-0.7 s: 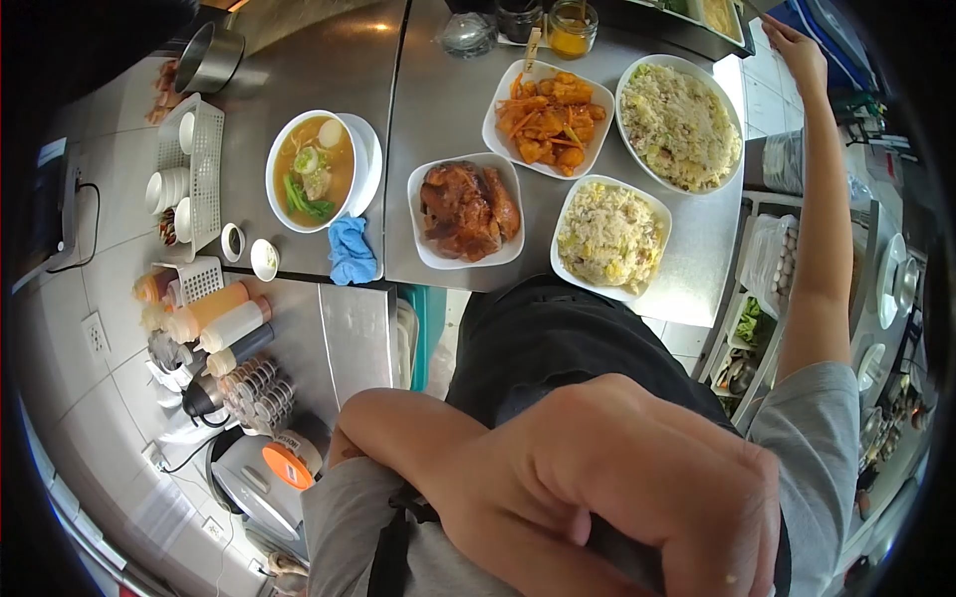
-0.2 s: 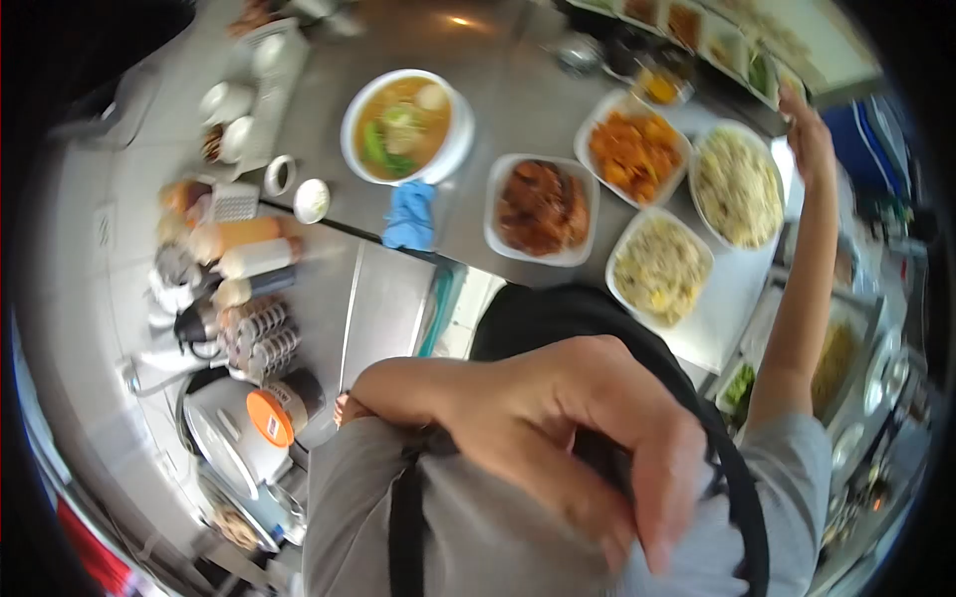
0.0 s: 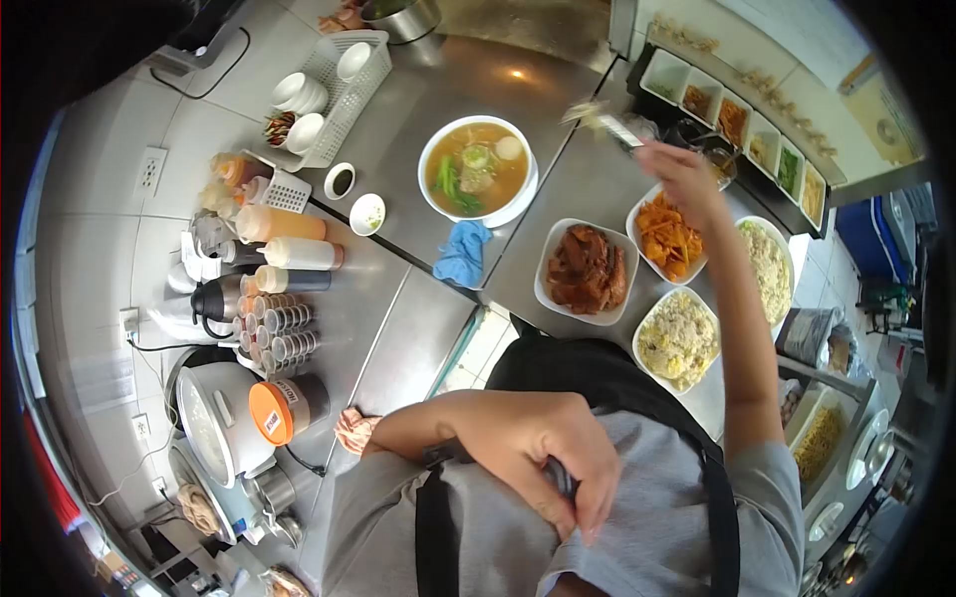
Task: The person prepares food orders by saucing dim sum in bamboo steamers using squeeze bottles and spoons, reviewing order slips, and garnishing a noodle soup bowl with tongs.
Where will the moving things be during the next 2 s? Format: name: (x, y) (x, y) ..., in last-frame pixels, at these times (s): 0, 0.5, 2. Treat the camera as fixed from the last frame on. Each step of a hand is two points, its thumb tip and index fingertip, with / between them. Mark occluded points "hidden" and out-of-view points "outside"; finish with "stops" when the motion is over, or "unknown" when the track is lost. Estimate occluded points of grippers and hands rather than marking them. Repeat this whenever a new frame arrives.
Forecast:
small metal tongs: (617, 130) (496, 136) hidden
pinch of pale shredded garnish: (581, 113) (474, 159) (474, 159)
left hand: (559, 534)/(583, 534) (441, 330)/(472, 330) (487, 226)/(455, 219)
right hand: (646, 158)/(637, 146) (514, 153)/(512, 132) (818, 150)/(819, 152)

